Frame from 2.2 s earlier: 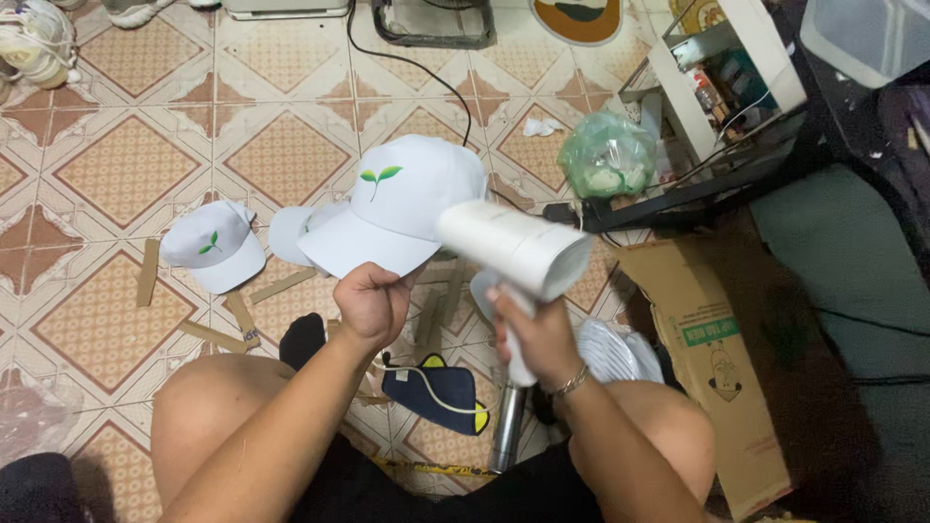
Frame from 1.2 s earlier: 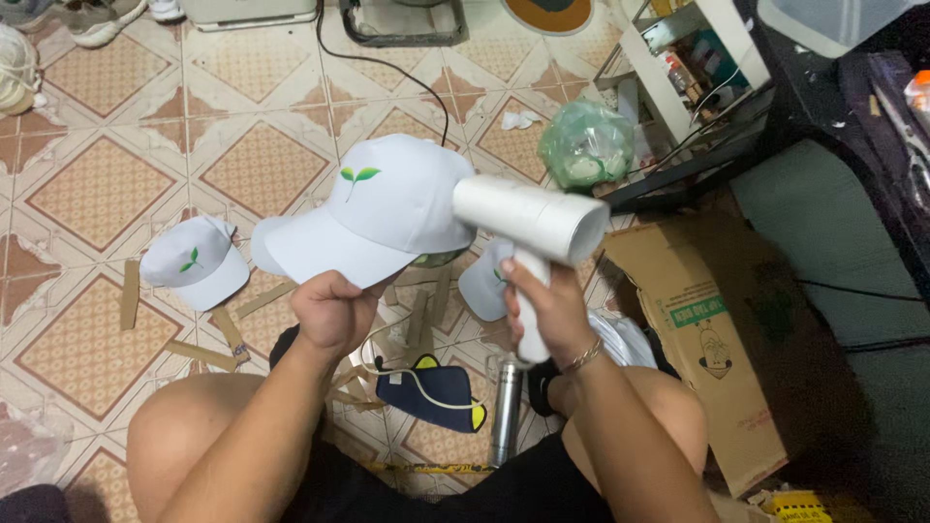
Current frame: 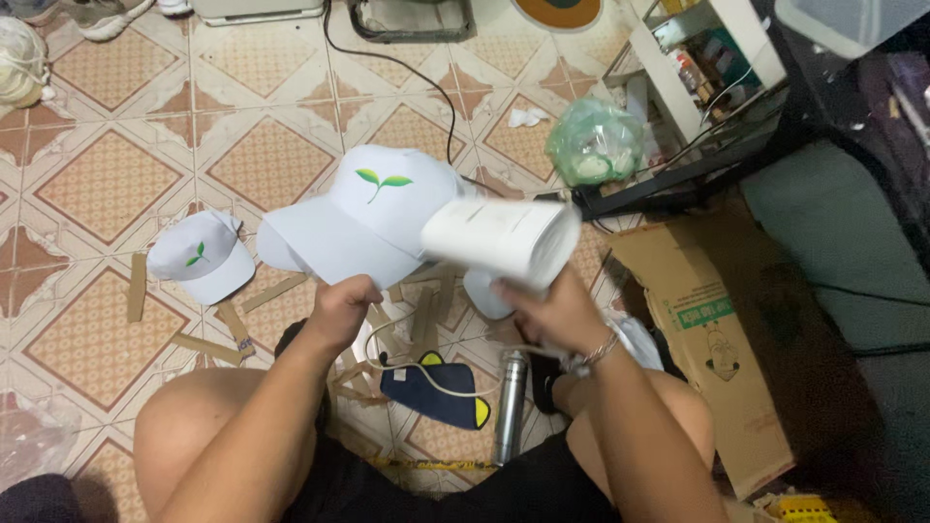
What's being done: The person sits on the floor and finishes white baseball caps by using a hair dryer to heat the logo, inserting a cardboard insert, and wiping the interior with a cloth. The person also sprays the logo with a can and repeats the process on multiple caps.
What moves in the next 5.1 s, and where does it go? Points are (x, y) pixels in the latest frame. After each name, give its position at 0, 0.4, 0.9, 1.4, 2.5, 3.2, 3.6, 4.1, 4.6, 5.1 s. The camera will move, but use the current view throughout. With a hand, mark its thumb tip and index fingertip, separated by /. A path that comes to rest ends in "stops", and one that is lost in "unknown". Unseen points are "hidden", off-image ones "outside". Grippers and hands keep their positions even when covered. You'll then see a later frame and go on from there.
white cap with green sprout logo: (375, 214) (372, 211) (378, 207) (378, 207) (373, 202) (370, 205) (373, 208) (412, 226) (467, 252) (440, 173)
white handheld steamer dryer: (503, 244) (518, 220) (500, 244) (503, 239) (523, 226) (503, 234) (477, 260) (615, 204) (633, 214) (621, 213)
left hand: (370, 293)/(370, 301) (376, 292)/(388, 288) (378, 287)/(391, 276) (381, 286)/(392, 275) (381, 291)/(392, 284) (407, 295)/(410, 291) (409, 295)/(413, 284) (430, 336)/(434, 327) (408, 336)/(429, 294) (417, 292)/(419, 233)
right hand: (490, 292)/(505, 255) (496, 276)/(501, 266) (498, 289)/(505, 270) (494, 285)/(503, 267) (498, 280)/(509, 278) (476, 284)/(483, 287) (467, 295)/(471, 280) (565, 240)/(557, 234) (582, 254)/(579, 243) (575, 252)/(576, 246)

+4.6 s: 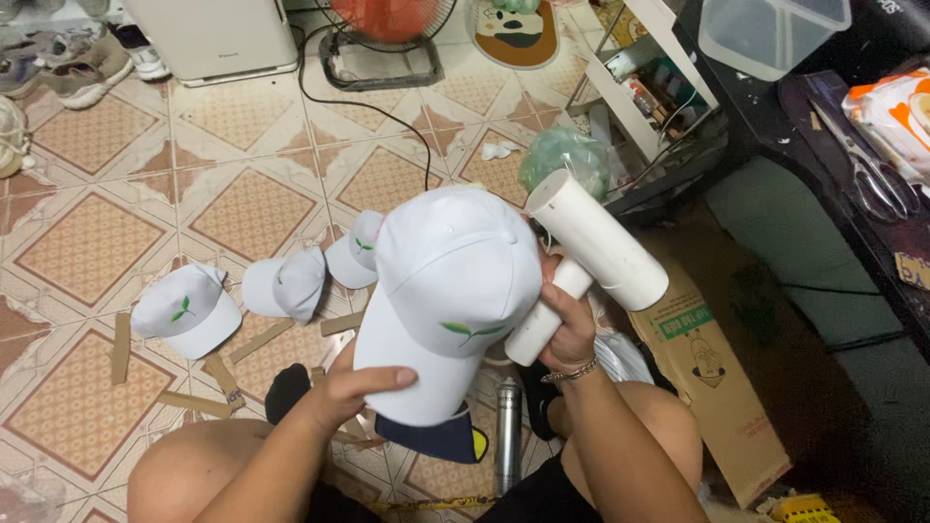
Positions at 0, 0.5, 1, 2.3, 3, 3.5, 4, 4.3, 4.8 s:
white cap with green sprout logo: (448, 295) (416, 224) (438, 221) (437, 239) (422, 272) (403, 280) (373, 284) (369, 279) (359, 276)
white handheld steamer dryer: (591, 250) (584, 249) (512, 278) (522, 260) (525, 259) (540, 239) (575, 231) (537, 252) (520, 272)
watermelon plush toy with green and brown cloth: hidden (347, 196) (385, 208) (387, 214) (379, 232) (366, 219) (454, 195) (453, 186) (437, 174)
left hand: (394, 381)/(414, 339) (401, 338)/(400, 281) (385, 345)/(410, 289) (380, 350)/(410, 292) (353, 380)/(382, 308) (313, 379)/(348, 324) (280, 344)/(318, 277) stops
right hand: (549, 290)/(547, 280) (546, 288)/(547, 283) (507, 320)/(510, 303) (509, 309)/(513, 301) (527, 304)/(529, 296) (541, 296)/(542, 291) (556, 276)/(555, 274) (527, 308)/(524, 295) (517, 320)/(509, 299)

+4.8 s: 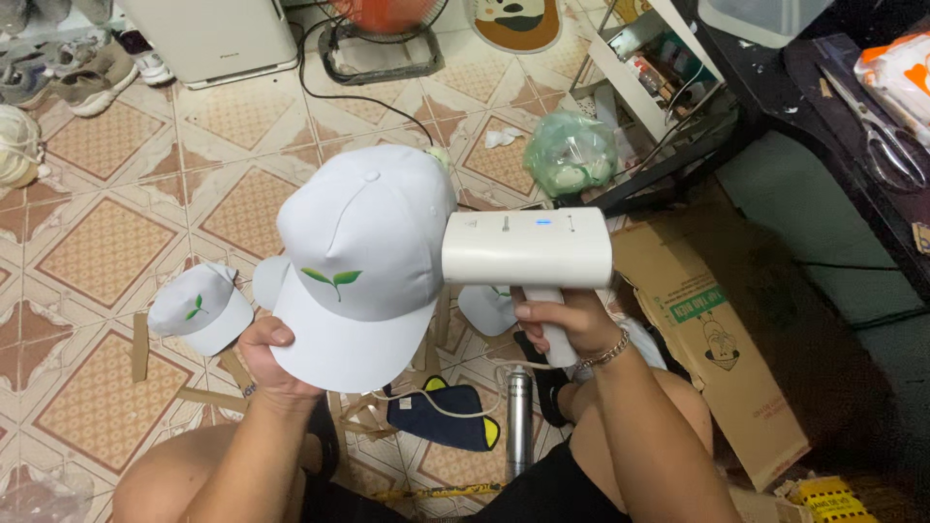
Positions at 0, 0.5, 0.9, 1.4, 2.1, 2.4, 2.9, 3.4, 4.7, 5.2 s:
white cap with green sprout logo: (363, 264) (377, 271) (379, 271) (354, 252) (316, 276) (335, 281) (411, 300) outside (520, 313) (295, 313)
white handheld steamer dryer: (527, 254) (549, 220) (544, 221) (510, 259) (450, 368) (463, 381) (462, 371) stops
watermelon plush toy with green and brown cloth: (437, 155) (458, 164) (460, 173) hidden hidden hidden hidden (437, 499) outside outside
left hand: (283, 339)/(325, 270) (289, 343)/(338, 275) (291, 337)/(338, 276) (278, 323)/(314, 255) (288, 296)/(309, 265) (308, 298)/(328, 268) (335, 372)/(373, 288) outside outside (328, 371)/(343, 368)
right hand: (526, 304)/(517, 283) (534, 278)/(530, 275) (525, 281)/(526, 283) (506, 311)/(499, 291) (462, 387)/(469, 377) (458, 385)/(467, 381) (460, 369)/(515, 334) outside (637, 341)/(606, 301) (395, 427)/(375, 362)

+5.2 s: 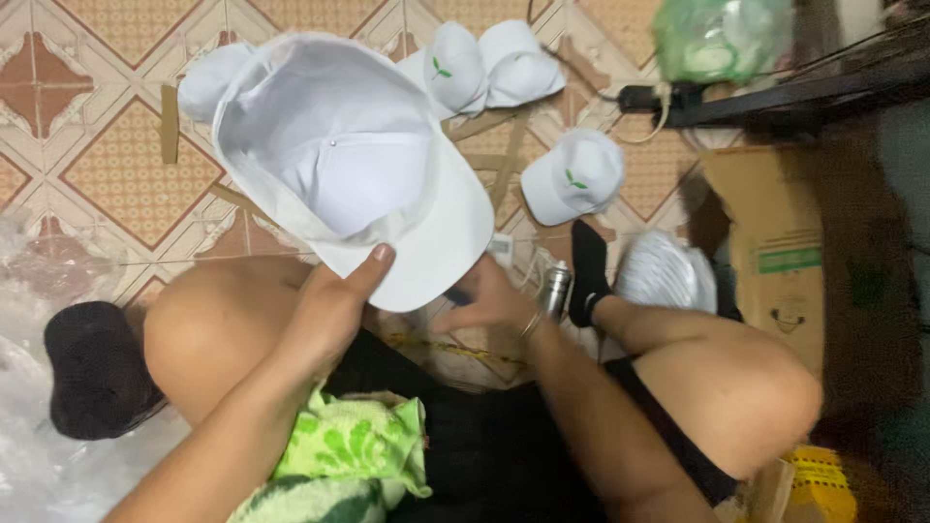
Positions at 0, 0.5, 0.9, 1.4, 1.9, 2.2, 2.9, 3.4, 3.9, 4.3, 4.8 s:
white cap with green sprout logo: (353, 167) (358, 194) (387, 195) (556, 256) (570, 402) (560, 420) (536, 387) (603, 432) (610, 421) (605, 430) (646, 426)
brown cardboard strip: hidden hidden (494, 153) (667, 296) (717, 472) (641, 449) (631, 408) (576, 374) (568, 401) (564, 411) (581, 443)
left hand: (381, 248)/(395, 245) (371, 273)/(365, 262) (376, 268)/(371, 272) (489, 327)/(486, 289) (512, 465)/(511, 416) (499, 475)/(504, 429) (474, 437)/(483, 389) (533, 476)/(538, 417) (532, 450)/(518, 409) (529, 433)/(513, 396) (551, 464)/(544, 406)
right hand: (439, 323)/(429, 247) (420, 192)/(431, 187) (478, 171)/(471, 179) (641, 303)/(652, 274) (688, 496)/(673, 456) (635, 447)/(615, 431) (627, 426)/(638, 405) (588, 401)/(592, 372) (577, 418)/(584, 394) (577, 442)/(572, 415) (570, 488)/(588, 439)

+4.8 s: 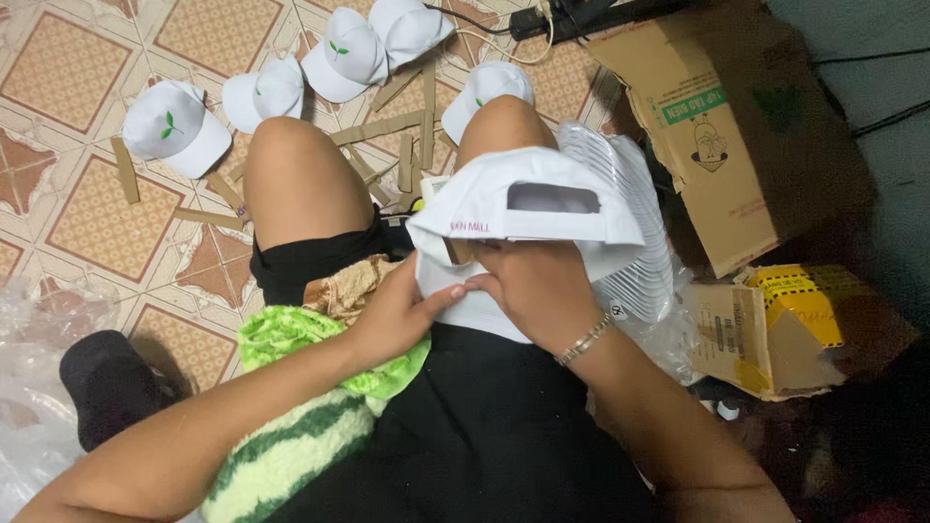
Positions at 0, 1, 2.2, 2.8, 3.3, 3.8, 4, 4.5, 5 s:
white cap with green sprout logo: (520, 232) (465, 238) (449, 251) (447, 262) (422, 181) (402, 198) (398, 177) (355, 104) (325, 44)
brown cardboard strip: (461, 251) (459, 262) hidden (440, 259) hidden hidden hidden hidden hidden
left hand: (459, 293)/(448, 255) (384, 234)/(383, 184) (461, 293)/(456, 227) (422, 257)/(408, 247) (508, 364)/(425, 201) (340, 242)/(352, 168) (318, 199)/(344, 153) (314, 159)/(331, 118) (291, 89)/(307, 66)
right hand: (460, 288)/(469, 250) (520, 237)/(551, 204) (475, 283)/(466, 250) (493, 266)/(515, 239) (465, 282)/(489, 219) (508, 168)/(483, 140) (481, 145)/(432, 133) (445, 81)/(401, 75) (500, 212)/(515, 211)

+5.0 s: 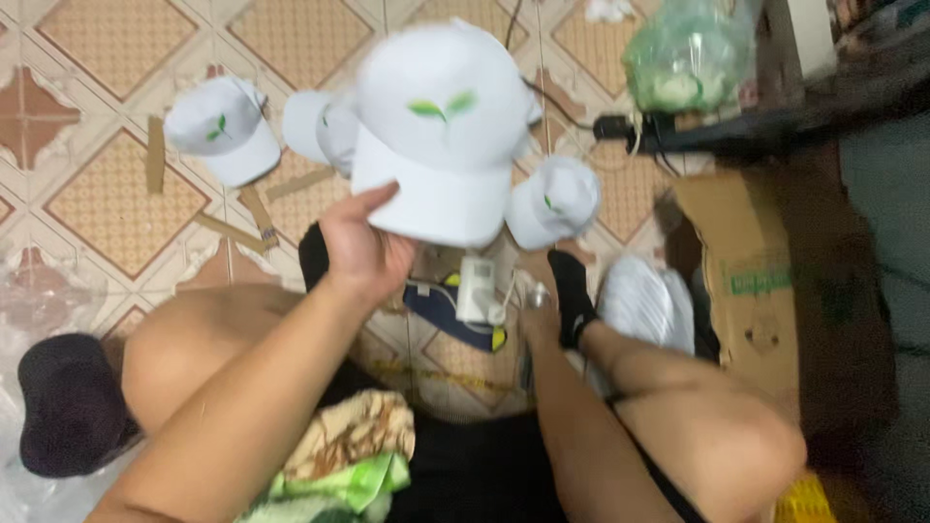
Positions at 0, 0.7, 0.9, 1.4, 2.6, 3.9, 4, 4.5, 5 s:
white cap with green sprout logo: (439, 134) (432, 116) (430, 119) (407, 156) (440, 154) (456, 151) (458, 154) (469, 149) (470, 146)
silver spray can: (533, 312) (585, 232) (625, 230) (653, 281) (594, 261) (619, 245) (606, 248) (580, 235) (583, 218)
left hand: (386, 182)/(407, 145) (311, 127)/(382, 96) (320, 125)/(375, 85) (371, 211)/(378, 144) (417, 220)/(424, 159) (411, 238)/(435, 192) (413, 244)/(426, 205) (439, 256)/(441, 255) (454, 250)/(448, 251)
right hand: (536, 288)/(551, 290) (577, 211)/(626, 186) (640, 230)/(682, 148) (722, 256)/(723, 152) (564, 234)/(619, 180) (574, 219)/(636, 164) (576, 220)/(639, 165) (555, 232)/(592, 170) (547, 236)/(578, 181)

